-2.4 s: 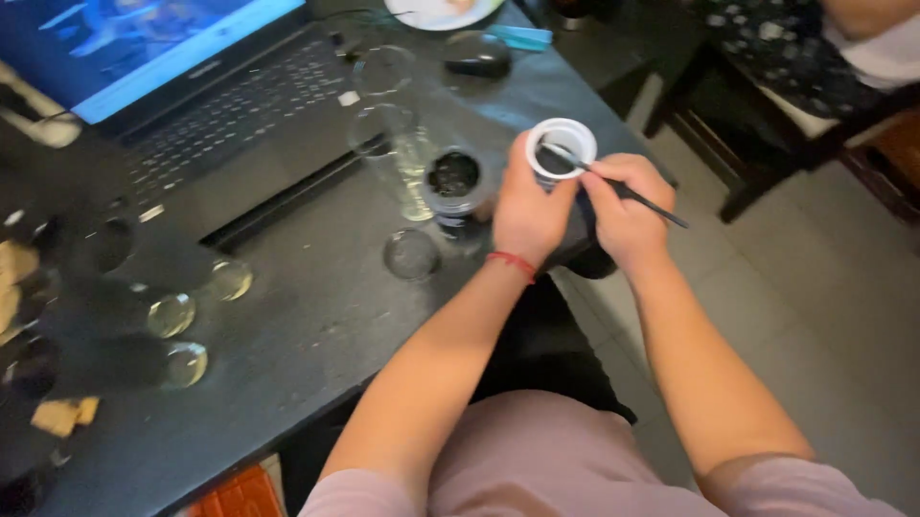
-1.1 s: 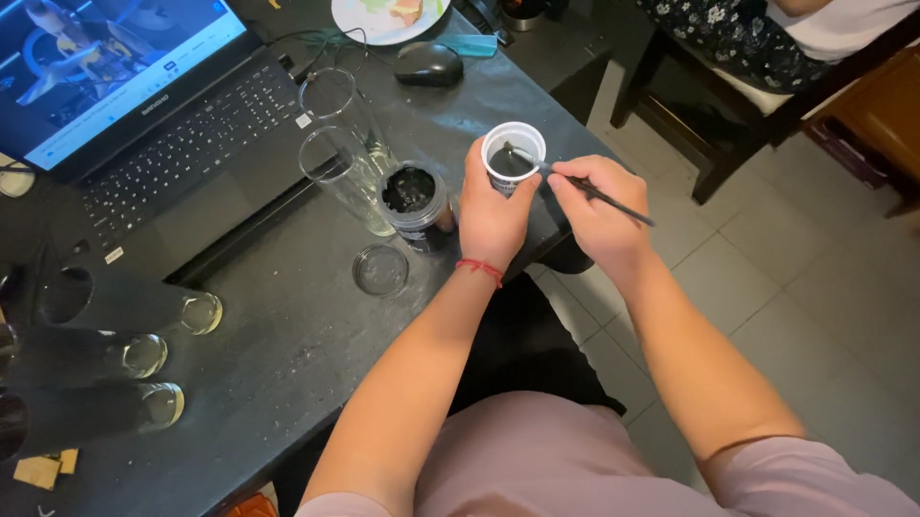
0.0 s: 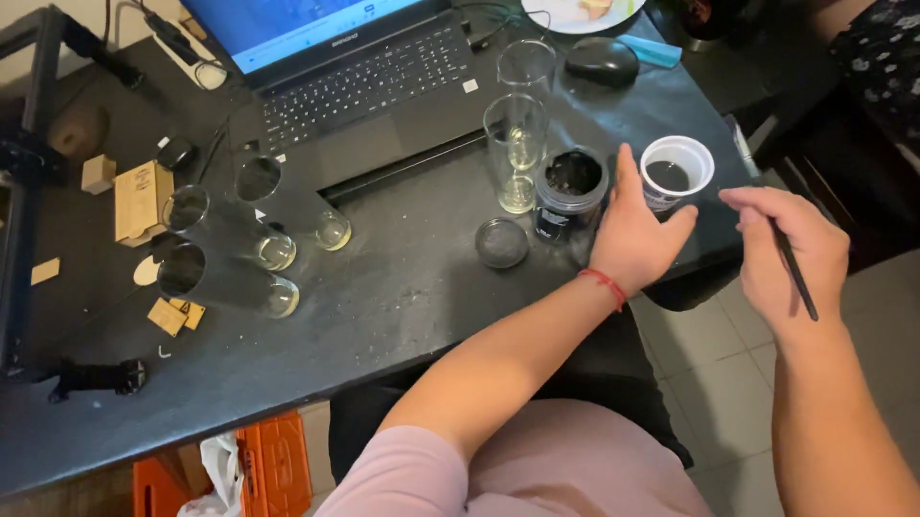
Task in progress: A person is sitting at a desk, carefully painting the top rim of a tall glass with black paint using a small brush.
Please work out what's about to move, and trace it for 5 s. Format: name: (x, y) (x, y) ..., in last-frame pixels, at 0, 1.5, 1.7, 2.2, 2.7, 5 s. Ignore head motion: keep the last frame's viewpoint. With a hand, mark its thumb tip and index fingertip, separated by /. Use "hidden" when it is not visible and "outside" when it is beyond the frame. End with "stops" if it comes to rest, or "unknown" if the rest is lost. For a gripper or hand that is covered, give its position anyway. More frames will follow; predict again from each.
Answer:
black-handled paintbrush: (781, 241) (664, 207) (669, 208) (767, 237) (740, 281) (829, 447)
black paint jar: (569, 194) (569, 194) (569, 194) (569, 194) (569, 194) (578, 305)
tall clear glass: (516, 152) (516, 152) (516, 152) (516, 152) (486, 159) (431, 156)
left hand: (689, 213)/(620, 151) (156, 370)/(134, 329) (301, 260)/(279, 221) (492, 199)/(469, 149) (505, 190)/(491, 149) (564, 326)/(585, 258)
right hand: (761, 214)/(738, 198) (614, 227)/(640, 215) (614, 229)/(641, 219) (781, 254)/(763, 230) (740, 290)/(729, 266) outside/(919, 511)

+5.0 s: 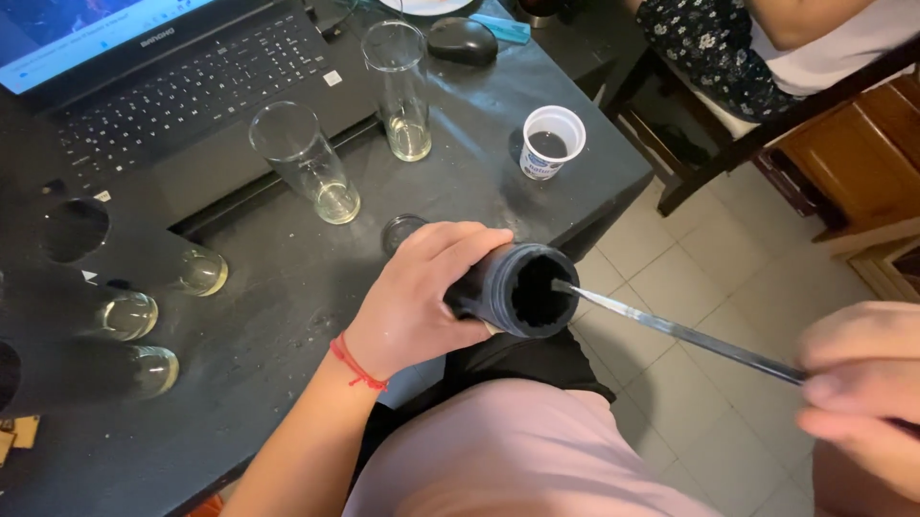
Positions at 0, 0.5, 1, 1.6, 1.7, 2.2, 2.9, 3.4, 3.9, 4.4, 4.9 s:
black-handled paintbrush: (740, 355) (658, 378) (594, 353) (706, 273) (707, 263) (686, 215) (647, 197) (680, 221) (696, 219) (631, 238) (609, 315)
black paint jar: (510, 289) (514, 297) (515, 298) (488, 259) (489, 250) (481, 181) (460, 162) stops
round black jar lid: (402, 233) (402, 233) (402, 233) hidden hidden hidden (411, 241) (413, 230) (459, 133) stops
tall clear glass: (308, 164) (308, 164) (308, 164) (308, 164) (308, 164) (308, 164) (308, 164) (308, 164) (308, 164) (315, 162) (347, 286)
left hand: (502, 313)/(509, 241) (493, 276)/(506, 246) (490, 274)/(501, 249) (491, 274)/(472, 221) (499, 279)/(470, 214) (502, 231)/(463, 153) (403, 245)/(382, 219) (438, 252)/(400, 197) (492, 171)/(442, 88) (355, 198)/(281, 164) (351, 313)/(365, 278)
right hand: (814, 425)/(815, 386) (668, 390)/(639, 364) (578, 338)/(570, 326) (746, 264)/(730, 269) (758, 254)/(737, 262) (763, 209)/(736, 221) (724, 220)/(701, 209) (752, 237)/(725, 229) (777, 249)/(754, 234) (682, 269)/(676, 258) (636, 346)/(638, 311)

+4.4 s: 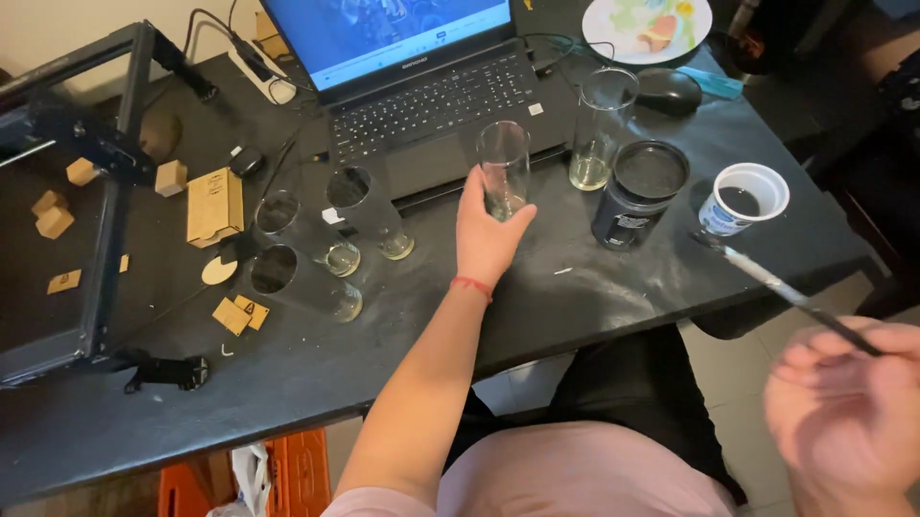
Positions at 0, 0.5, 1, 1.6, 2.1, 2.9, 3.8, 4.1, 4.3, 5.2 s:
black-handled paintbrush: (812, 307) (771, 363) (699, 426) (701, 428) (703, 438) (705, 444) (655, 451) (614, 436) (609, 472) (690, 392)
tall clear glass: (505, 171) (507, 274) (495, 325) (496, 344) (498, 348) (497, 361) (495, 378) (497, 382) (491, 380) (492, 390)
left hand: (529, 206)/(476, 168) (506, 296)/(519, 275) (525, 404)/(493, 320) (519, 416)/(498, 324) (533, 426)/(503, 330) (514, 418)/(503, 345) (508, 441)/(513, 340) (512, 449)/(515, 345) (505, 454)/(512, 340) (504, 466)/(511, 360)
right hand: (876, 356)/(870, 342) (798, 399)/(808, 370) (715, 458)/(708, 421) (711, 457)/(700, 414) (722, 483)/(719, 435) (722, 492)/(723, 441) (632, 434)/(623, 430) (608, 428)/(595, 429) (599, 462)/(586, 465) (682, 409)/(656, 371)

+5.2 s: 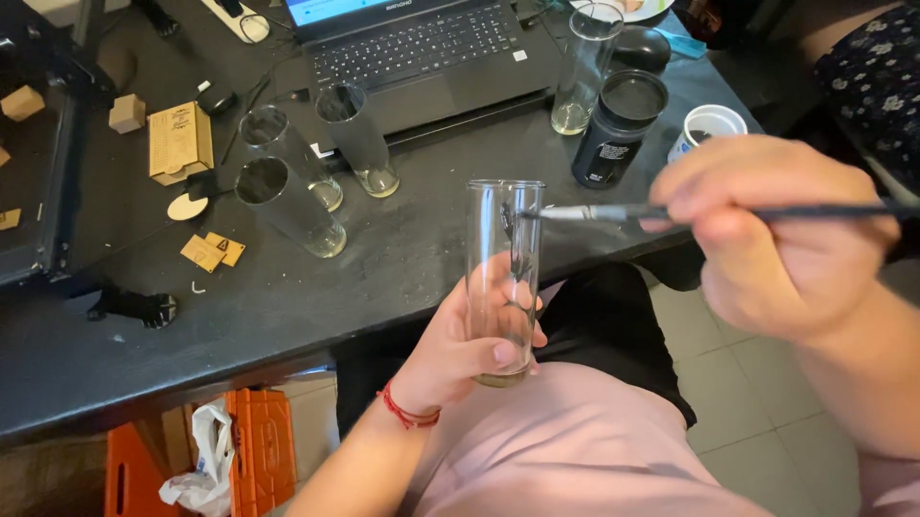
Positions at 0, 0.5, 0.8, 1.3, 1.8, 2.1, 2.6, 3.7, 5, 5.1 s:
black-handled paintbrush: (712, 213) (718, 340) (718, 318) (718, 291) (705, 314) (704, 335) (700, 339) (711, 207) (669, 353) (681, 378)
tall clear glass: (503, 281) (503, 276) (501, 275) (506, 274) (508, 264) (513, 265) (509, 263) (509, 282) (508, 303) (509, 305)
left hand: (515, 348)/(518, 260) (526, 346)/(514, 253) (527, 347)/(510, 248) (534, 351)/(506, 246) (530, 352)/(505, 251) (533, 347)/(518, 268) (528, 340)/(512, 264) (521, 359)/(535, 300) (470, 372)/(555, 333) (469, 372)/(556, 333)
right hand: (709, 219)/(676, 210) (659, 335)/(636, 317) (662, 326)/(633, 298) (669, 295)/(644, 275) (664, 317)/(638, 309) (626, 327)/(607, 313) (622, 330)/(596, 315) (669, 215)/(656, 220) (641, 360)/(647, 346) (649, 381)/(655, 369)

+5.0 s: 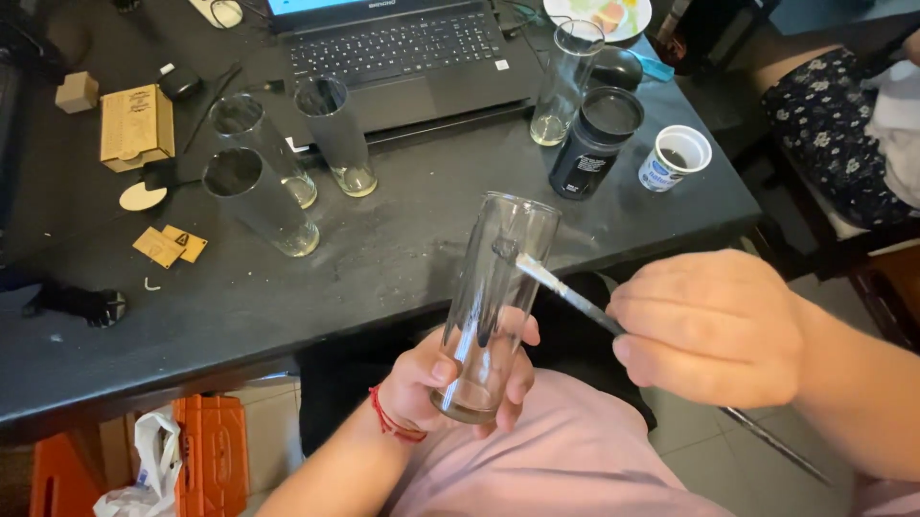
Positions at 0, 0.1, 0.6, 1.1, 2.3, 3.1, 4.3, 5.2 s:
black-handled paintbrush: (654, 356) (666, 380) (724, 303) (698, 180) (712, 227) (709, 230) (724, 220) (745, 287)
tall clear glass: (493, 306) (494, 307) (485, 301) (487, 305) (499, 286) (504, 269) (507, 275) (506, 290)
left hand: (455, 375)/(538, 336) (454, 375)/(538, 337) (451, 373)/(530, 325) (447, 377)/(529, 335) (500, 370)/(511, 333) (514, 354)/(501, 281) (522, 353)/(506, 291) (521, 377)/(515, 330)
right hand: (627, 363)/(634, 349) (635, 384)/(640, 371) (719, 319)/(687, 293) (702, 168)/(673, 188) (720, 257)/(693, 237) (720, 256)/(691, 238) (699, 242)/(671, 220) (710, 296)/(677, 268)

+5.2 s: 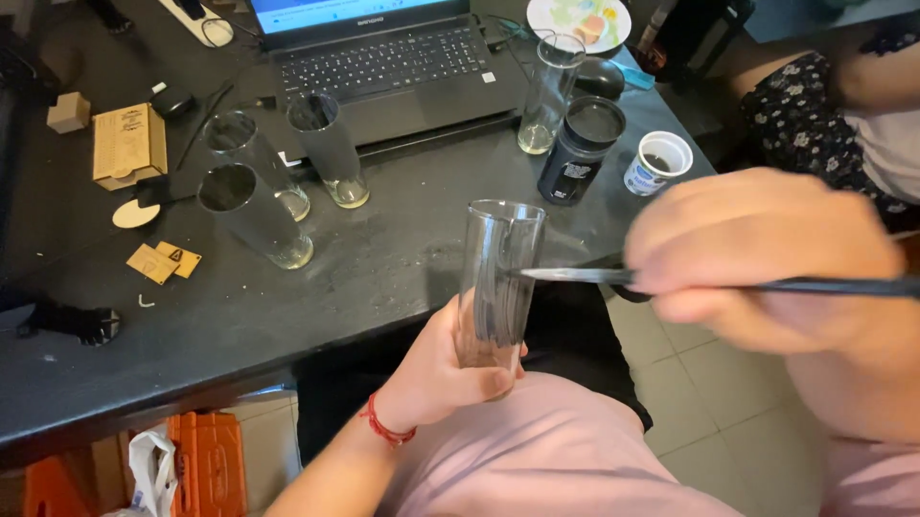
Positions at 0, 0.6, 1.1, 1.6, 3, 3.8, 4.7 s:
black-handled paintbrush: (719, 281) (740, 221) (726, 252) (724, 285) (714, 207) (668, 252) (681, 292)
tall clear glass: (497, 294) (498, 314) (498, 315) (492, 319) (493, 293) (490, 263) (484, 254)
left hand: (515, 379)/(508, 334) (498, 398)/(528, 341) (493, 402)/(531, 335) (489, 401)/(522, 362) (477, 355)/(516, 334) (501, 331)/(484, 302) (493, 322)/(475, 284)
right hand: (686, 291)/(656, 267) (752, 236)/(715, 214) (693, 269)/(671, 255) (724, 289)/(687, 267) (692, 220)/(675, 209) (638, 267)/(628, 258) (653, 293)/(639, 272)

